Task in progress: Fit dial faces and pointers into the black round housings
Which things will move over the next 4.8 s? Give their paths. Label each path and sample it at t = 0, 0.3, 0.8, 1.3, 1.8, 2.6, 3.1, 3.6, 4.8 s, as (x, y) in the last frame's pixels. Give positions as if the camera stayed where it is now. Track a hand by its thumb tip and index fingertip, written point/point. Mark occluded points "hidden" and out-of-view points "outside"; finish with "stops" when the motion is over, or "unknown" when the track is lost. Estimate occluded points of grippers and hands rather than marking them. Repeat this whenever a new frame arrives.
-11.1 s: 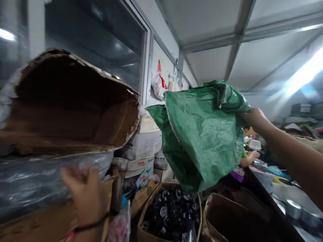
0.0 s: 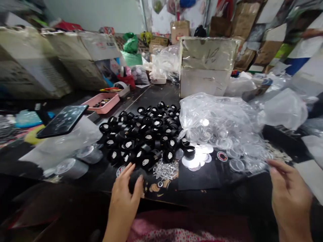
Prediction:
black round housing: (146, 162) (145, 162) (178, 177) (181, 176) (180, 163) (181, 169) (181, 169) (178, 168) (184, 176)
round printed dial face: hidden hidden hidden hidden hidden (194, 165) (196, 164) (190, 167) (185, 178)
left hand: (143, 177)/(137, 164) (151, 164)/(143, 155) (183, 190)/(180, 171) (176, 173)/(178, 170) (176, 161)/(177, 158) (175, 166)/(179, 162) (175, 165)/(180, 162) (172, 165)/(179, 161) (186, 179)/(184, 169)
right hand: (272, 168)/(269, 160) (200, 169)/(194, 169) (181, 172)/(178, 170) (192, 161)/(189, 158) (195, 147)/(191, 146) (196, 163)/(197, 159) (196, 160)/(198, 160) (188, 173)/(185, 161) (188, 174)/(191, 172)

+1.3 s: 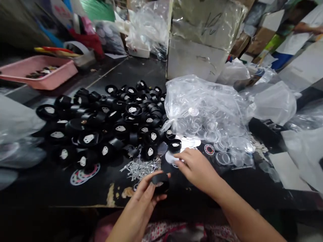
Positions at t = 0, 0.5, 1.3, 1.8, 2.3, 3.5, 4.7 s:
black round housing: (160, 183) (160, 166) (160, 173) (160, 172) (157, 171) (164, 182) (131, 179)
round printed dial face: hidden hidden (177, 163) (179, 162) (172, 169) (164, 183) (133, 177)
left hand: (153, 180)/(157, 172) (154, 163)/(156, 157) (152, 170)/(159, 162) (153, 167)/(160, 161) (149, 168)/(158, 160) (166, 185)/(165, 170) (134, 177)/(137, 173)
right hand: (175, 160)/(171, 156) (179, 142)/(175, 140) (179, 161)/(181, 156) (180, 158)/(181, 157) (169, 176)/(166, 162) (168, 178)/(172, 175) (155, 163)/(156, 164)

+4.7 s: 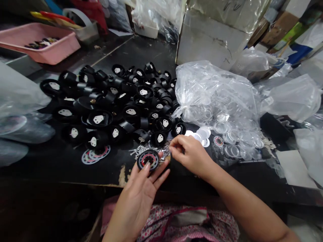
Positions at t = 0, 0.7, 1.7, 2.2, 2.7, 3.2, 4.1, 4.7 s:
black round housing: (148, 161) (155, 159) (171, 166) (168, 165) (186, 167) stops
round printed dial face: (148, 160) (155, 160) (171, 172) (168, 164) (186, 167) (186, 166) (183, 166) hidden
small silver pointer: hidden (175, 164) (173, 173) (169, 164) (186, 166) (185, 165) (183, 166) hidden
metal pressing tool: hidden hidden hidden hidden (204, 165) (215, 174) hidden hidden
left hand: (151, 160)/(152, 156) (162, 159)/(159, 151) (176, 172)/(174, 163) (169, 165)/(165, 155) (182, 165)/(188, 163) (182, 163)/(188, 162) (178, 164)/(180, 157) (185, 170)/(181, 159)
right hand: (168, 148)/(169, 150) (179, 164)/(181, 170) (180, 170)/(186, 178) (263, 152)/(259, 150) (217, 159)/(213, 164) (187, 178)/(196, 187) (261, 153)/(255, 154) (187, 168)/(187, 170)

